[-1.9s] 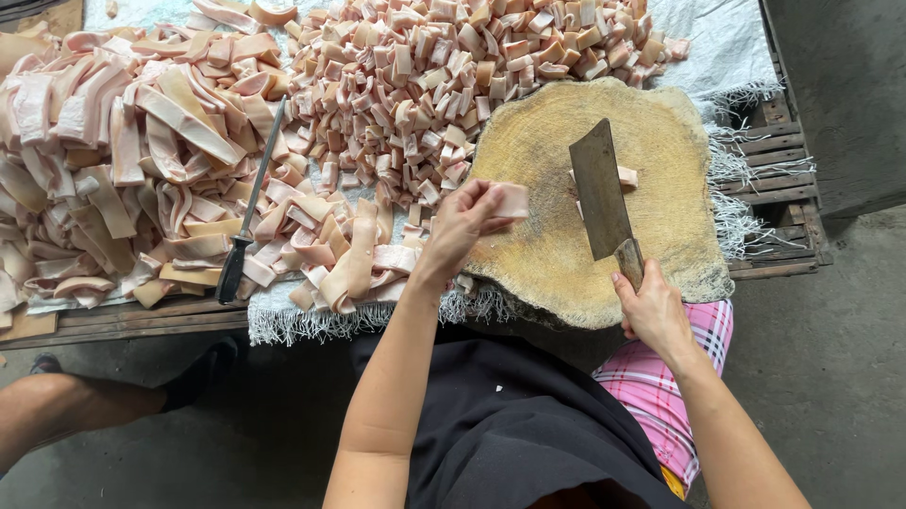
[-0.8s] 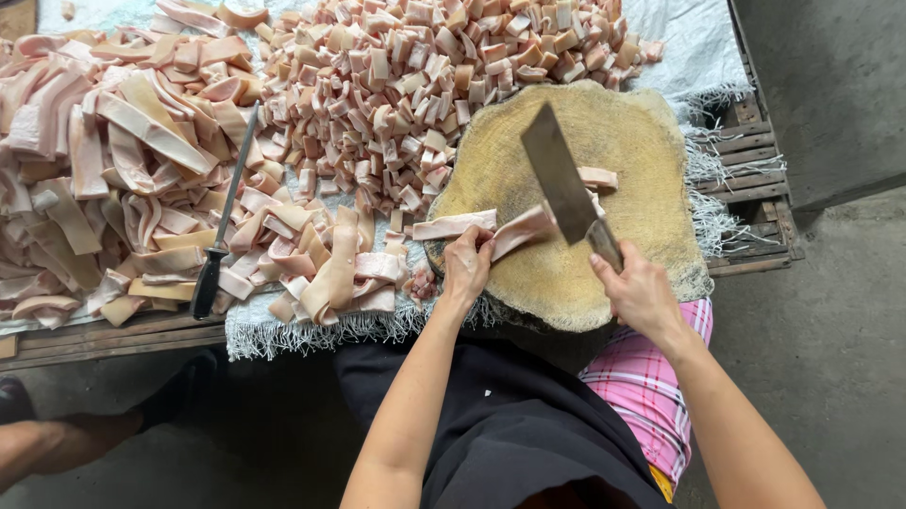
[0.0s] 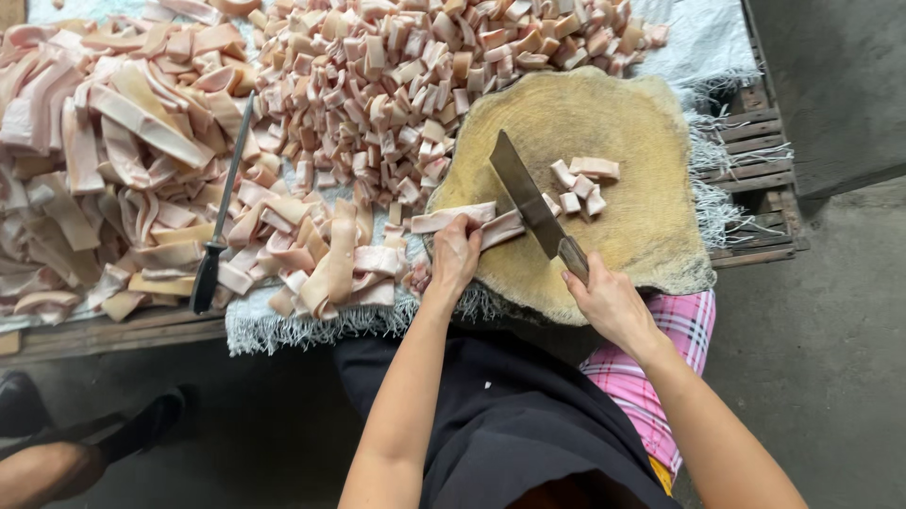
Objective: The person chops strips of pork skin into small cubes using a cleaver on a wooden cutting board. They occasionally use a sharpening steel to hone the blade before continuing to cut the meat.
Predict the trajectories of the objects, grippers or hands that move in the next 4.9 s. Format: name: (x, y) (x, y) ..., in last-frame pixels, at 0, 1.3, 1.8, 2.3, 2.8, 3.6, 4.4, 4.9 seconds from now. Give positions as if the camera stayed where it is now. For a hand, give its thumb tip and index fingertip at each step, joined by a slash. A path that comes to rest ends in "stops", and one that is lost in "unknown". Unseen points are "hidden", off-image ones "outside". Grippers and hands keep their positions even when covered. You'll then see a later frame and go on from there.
cleaver with wooden handle: (531, 201) (540, 173) (569, 151) (555, 195) (529, 226) (520, 159) (566, 112) (535, 157)
long pink pork skin strip: (501, 228) (521, 243) (533, 248) (535, 252) hidden hidden hidden hidden
short pale pork skin strip: (453, 218) (453, 218) (453, 218) (453, 218) (457, 221) (474, 259) (492, 244) (494, 242)
left hand: (478, 231)/(477, 229) (507, 239)/(507, 237) (521, 244)/(519, 243) (523, 248)/(522, 245) (428, 221)/(415, 204) (452, 261)/(450, 257) (475, 252)/(473, 247) (479, 250)/(478, 247)
right hand: (566, 276)/(585, 266) (572, 273)/(591, 275) (600, 279)/(617, 274) (589, 278)/(604, 278) (560, 303)/(574, 304) (564, 277)/(582, 265) (583, 249)/(601, 245) (564, 256)/(581, 257)

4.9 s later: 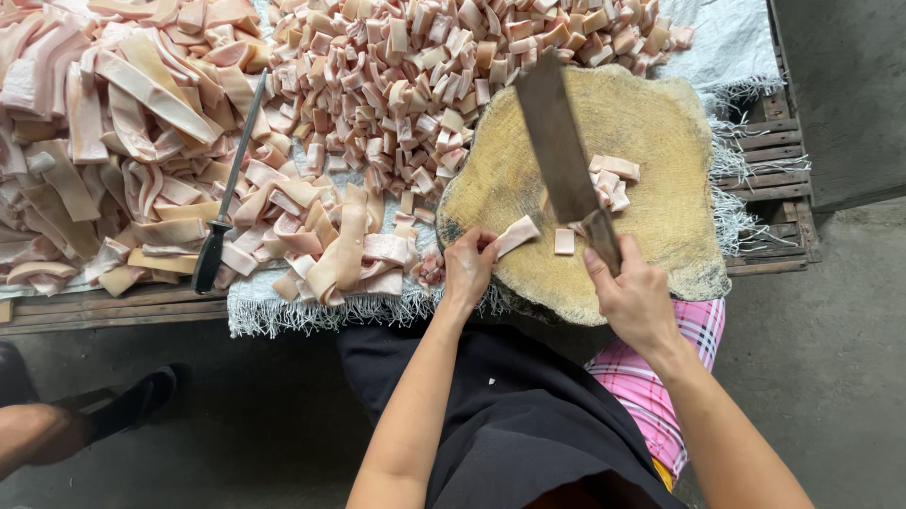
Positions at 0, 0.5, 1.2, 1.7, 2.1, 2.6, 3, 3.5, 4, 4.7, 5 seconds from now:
cleaver with wooden handle: (562, 151) (537, 187) (531, 173) (531, 214) (584, 199) (569, 200) (521, 197) (578, 113) (569, 123) (564, 110) (519, 205)
long tan and pink pork skin strip: (345, 245) (345, 245) (345, 245) (343, 235) (358, 210) (498, 243) (492, 249) (496, 239) stops
left hand: (494, 243)/(493, 241) (496, 240)/(494, 239) (483, 234)/(481, 229) (360, 262)/(330, 243) (377, 222)/(375, 201) (475, 254)/(469, 237) (456, 260)/(449, 259) (469, 249)/(463, 243) (477, 246)/(472, 243) (488, 238)/(483, 235) (485, 234)/(483, 231)
right hand: (586, 255)/(601, 256) (569, 268)/(585, 261) (567, 272)/(580, 266) (571, 288)/(585, 282) (605, 276)/(623, 284) (593, 277)/(611, 275) (557, 279)/(575, 265) (587, 255)/(602, 246) (592, 257)/(605, 256) (575, 260)/(588, 260) (557, 281)/(571, 278)

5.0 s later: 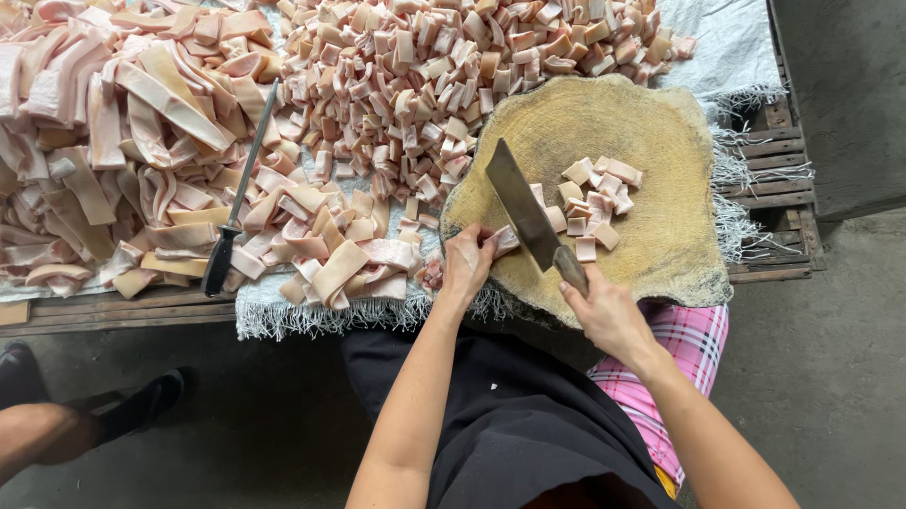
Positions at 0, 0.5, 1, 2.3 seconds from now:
cleaver with wooden handle: (525, 209) (503, 215) (492, 168) (563, 207)
left hand: (492, 238)/(491, 235) (486, 231)/(485, 229) (496, 233)/(496, 228) (345, 237)/(326, 235)
right hand: (562, 284)/(576, 282) (543, 287)/(562, 272) (522, 234)/(537, 232) (589, 284)/(613, 283)

